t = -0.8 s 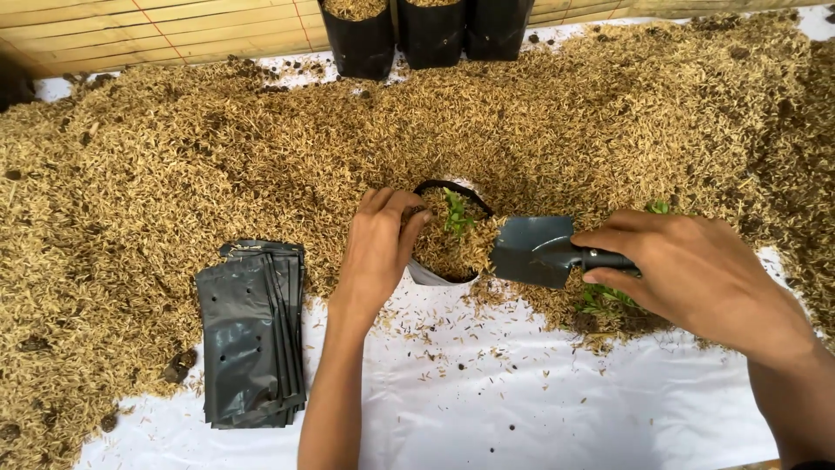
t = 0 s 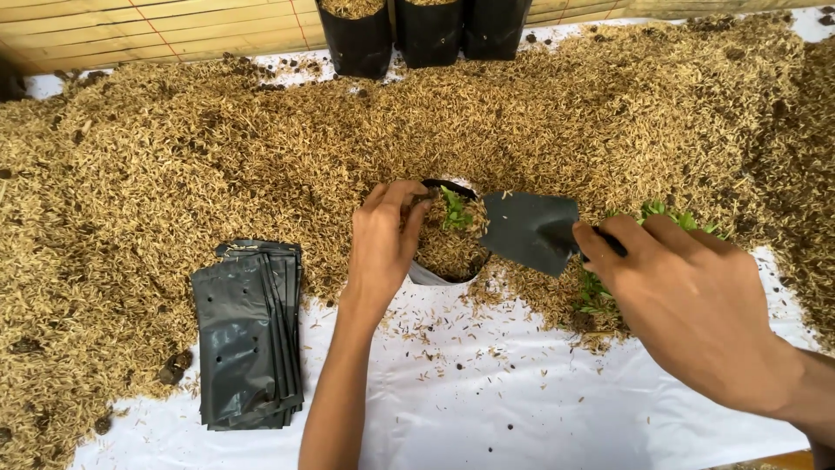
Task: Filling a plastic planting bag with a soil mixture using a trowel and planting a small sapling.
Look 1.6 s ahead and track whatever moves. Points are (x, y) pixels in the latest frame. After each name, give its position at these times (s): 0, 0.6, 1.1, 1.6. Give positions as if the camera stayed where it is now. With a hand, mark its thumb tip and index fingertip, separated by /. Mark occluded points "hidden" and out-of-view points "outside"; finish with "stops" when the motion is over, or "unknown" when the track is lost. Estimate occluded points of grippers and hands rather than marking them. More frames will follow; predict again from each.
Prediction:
dark garden trowel: (545, 235) (525, 131) (460, 169) (496, 141)
left hand: (420, 209)/(426, 189) (426, 227)/(443, 212) (423, 216)/(436, 209) (411, 215)/(422, 203)
right hand: (632, 248)/(598, 216) (530, 212)/(526, 179) (473, 228)/(485, 198) (485, 222)/(494, 188)

